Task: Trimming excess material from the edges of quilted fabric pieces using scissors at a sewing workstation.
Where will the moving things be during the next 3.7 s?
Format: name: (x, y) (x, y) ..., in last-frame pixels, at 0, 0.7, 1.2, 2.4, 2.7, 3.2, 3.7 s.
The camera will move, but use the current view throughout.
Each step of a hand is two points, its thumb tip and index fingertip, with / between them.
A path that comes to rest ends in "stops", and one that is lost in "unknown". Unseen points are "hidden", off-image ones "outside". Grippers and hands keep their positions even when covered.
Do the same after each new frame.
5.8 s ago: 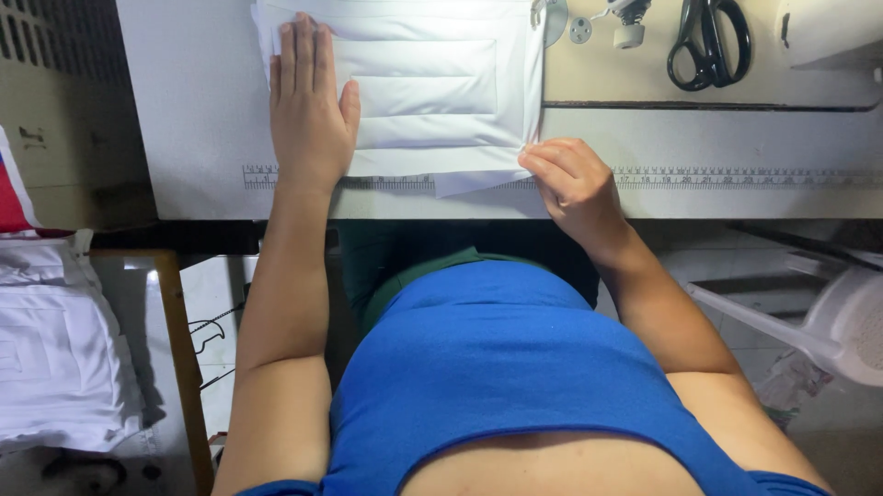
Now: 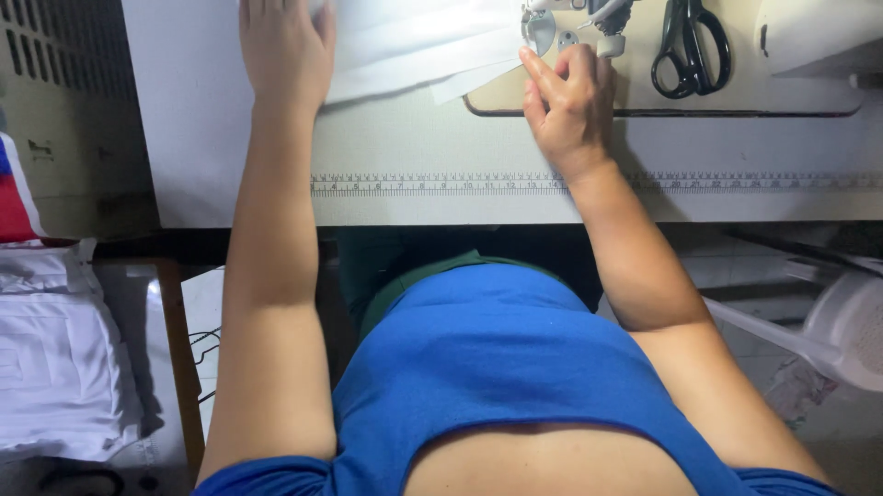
white quilted fabric piece: (393, 19) (439, 123) (458, 133) (465, 137) (464, 147) stops
right hand: (532, 81)/(525, 49) (528, 68)/(540, 34) (525, 61)/(537, 16) (530, 225)/(507, 201) (503, 233)/(495, 226) (514, 255)/(493, 244) (521, 255)/(498, 248)

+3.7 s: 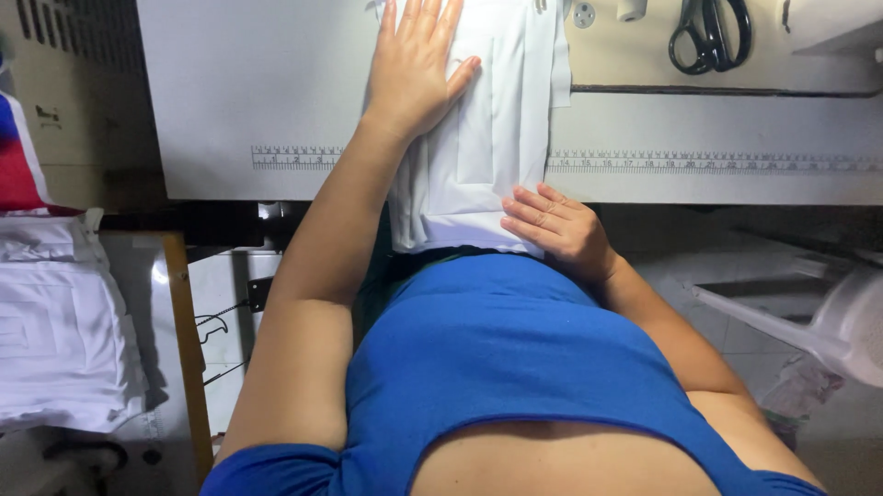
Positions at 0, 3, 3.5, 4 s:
white quilted fabric piece: (472, 116) (477, 115) (478, 95) (471, 81)
right hand: (526, 228)/(503, 221) (531, 230)/(514, 225) (524, 224)/(509, 206) (518, 192)/(507, 181)

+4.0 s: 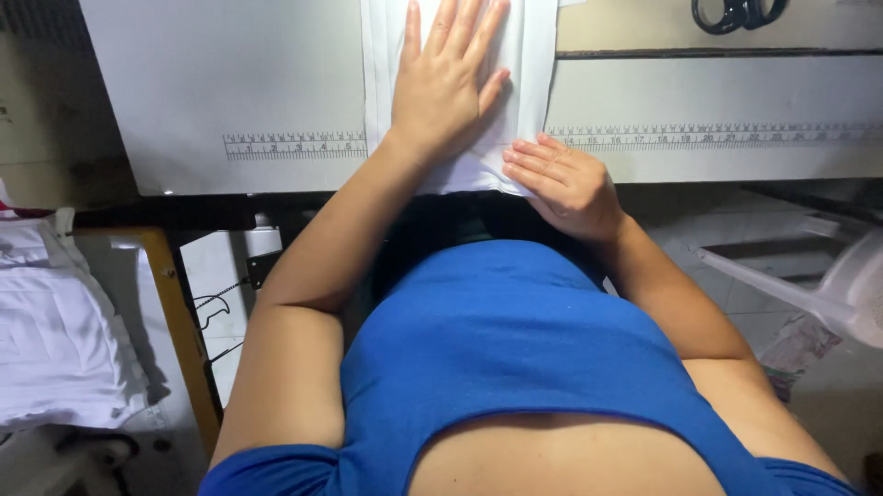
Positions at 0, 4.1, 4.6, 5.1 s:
white quilted fabric piece: (459, 52) outside outside outside
right hand: (515, 181)/(503, 170) (535, 27)/outside (538, 29)/outside (560, 25)/outside

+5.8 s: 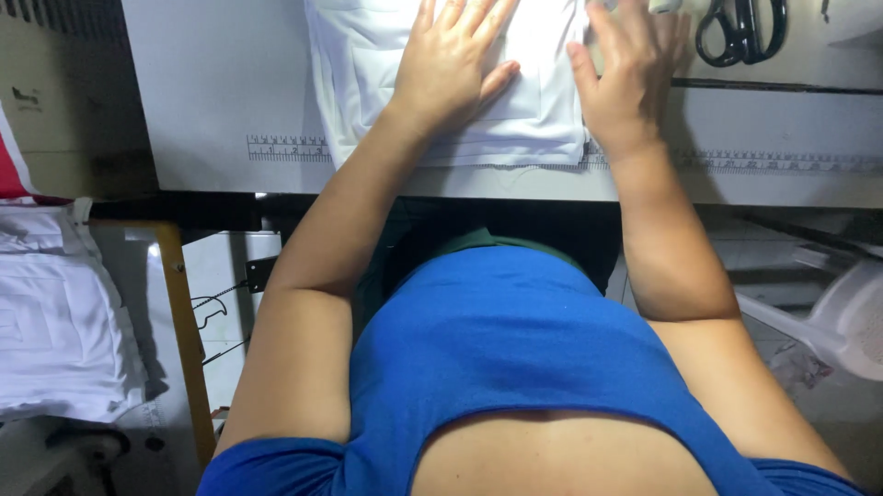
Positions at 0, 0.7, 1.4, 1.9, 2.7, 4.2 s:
left hand: (520, 67)/outside (519, 61)/outside (473, 74)/(458, 11) (459, 87)/(441, 20) (455, 82)/(439, 11) (454, 78)/(439, 5)
right hand: (568, 46)/(585, 3) (556, 47)/outside (534, 138)/(557, 85) (569, 145)/(568, 133) (566, 144)/(566, 139) (563, 142)/(564, 140)

